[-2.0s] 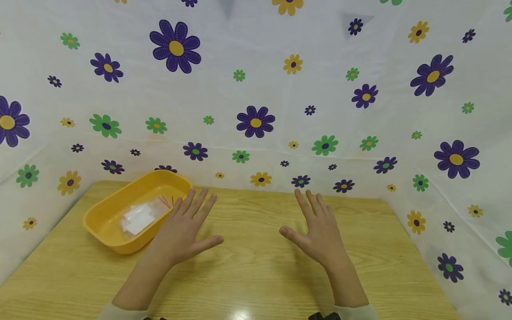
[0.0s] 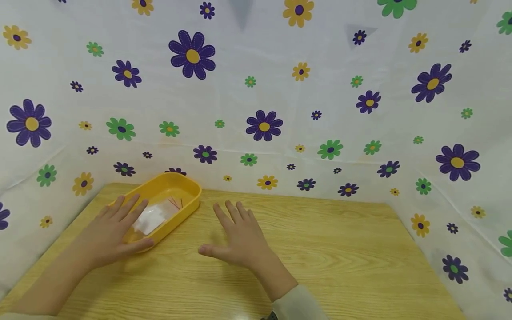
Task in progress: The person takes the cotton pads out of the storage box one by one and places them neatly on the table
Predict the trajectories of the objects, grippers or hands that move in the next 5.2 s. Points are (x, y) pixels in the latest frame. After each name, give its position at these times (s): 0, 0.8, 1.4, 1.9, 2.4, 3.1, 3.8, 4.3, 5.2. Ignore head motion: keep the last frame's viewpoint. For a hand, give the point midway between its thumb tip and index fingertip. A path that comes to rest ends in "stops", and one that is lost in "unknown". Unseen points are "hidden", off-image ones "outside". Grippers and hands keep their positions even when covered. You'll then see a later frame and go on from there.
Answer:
yellow plastic storage box: (155, 210) (155, 210) (159, 218) (167, 219) (178, 217) (183, 219) (192, 220) (201, 219) (216, 220)
left hand: (150, 215) (135, 213) (135, 215) (142, 221) (155, 220) (162, 221) unknown
right hand: (203, 221) (169, 230) (179, 222) (182, 225) unknown

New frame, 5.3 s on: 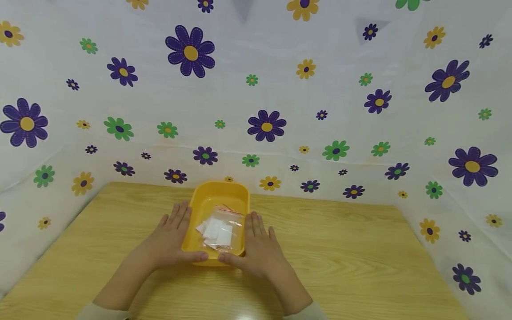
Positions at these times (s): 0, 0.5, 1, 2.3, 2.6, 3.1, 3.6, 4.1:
yellow plastic storage box: (217, 223) (223, 223) (226, 225) (236, 226) stops
clear zip bag with cotton pad: (224, 230) (224, 230) (224, 230) (224, 230) (224, 230) (224, 230) (224, 230) (239, 228)
right hand: (229, 228) (235, 227) (238, 227) (246, 228) (245, 222) (242, 206) stops

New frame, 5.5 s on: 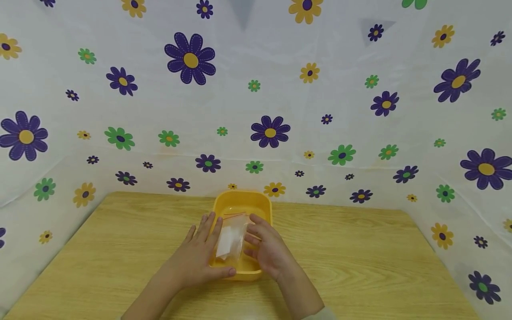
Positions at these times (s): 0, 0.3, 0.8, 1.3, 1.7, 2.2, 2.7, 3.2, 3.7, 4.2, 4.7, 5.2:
clear zip bag with cotton pad: (238, 238) (238, 238) (242, 236) (257, 225) (263, 227) (270, 228) (272, 226) (278, 225) (287, 221) (295, 221) (295, 226) (291, 232)
right hand: (241, 216) (239, 217) (242, 216) (253, 209) (259, 210) (267, 208) (269, 207) (276, 204) (286, 202) (289, 202) (290, 205) (286, 211)

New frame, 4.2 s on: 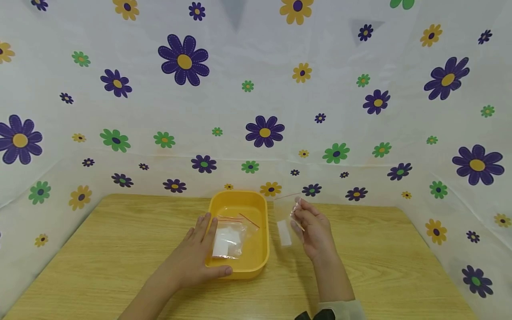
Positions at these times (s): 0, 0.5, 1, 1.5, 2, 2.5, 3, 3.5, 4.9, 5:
clear zip bag with cotton pad: (290, 220) (290, 224) (286, 230) (285, 233) (286, 235) stops
right hand: (285, 201) (285, 204) (282, 210) (282, 214) (284, 215) (287, 214) (291, 214) (289, 211) (246, 211) (245, 211)

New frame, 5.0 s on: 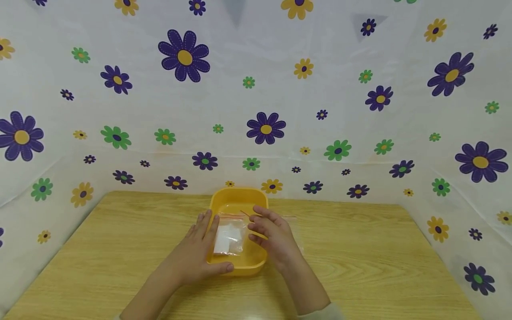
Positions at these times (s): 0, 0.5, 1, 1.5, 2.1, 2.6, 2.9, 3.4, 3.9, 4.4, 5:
right hand: (246, 208) (245, 210) (241, 211) (239, 211) (234, 212) (237, 212) (237, 212) (237, 212) (234, 211) (227, 217) (231, 212)

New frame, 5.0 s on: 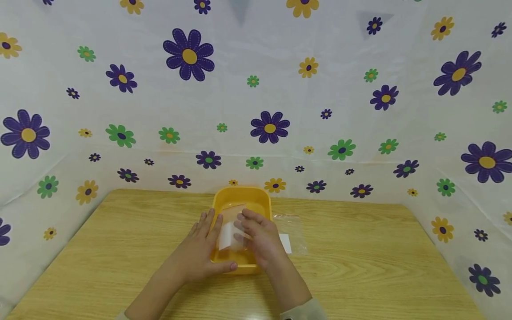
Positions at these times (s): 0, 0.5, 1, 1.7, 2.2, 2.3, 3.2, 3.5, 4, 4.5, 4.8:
clear zip bag with cotton pad: (233, 228) (244, 223) (257, 220) (267, 215) (280, 210) (282, 210) (297, 210) (300, 212) (305, 214) (308, 216) (309, 220)
right hand: (235, 211) (247, 203) (259, 200) (266, 199) (279, 197) (281, 196) (294, 197) (297, 198) (302, 200) (306, 203) (306, 205)

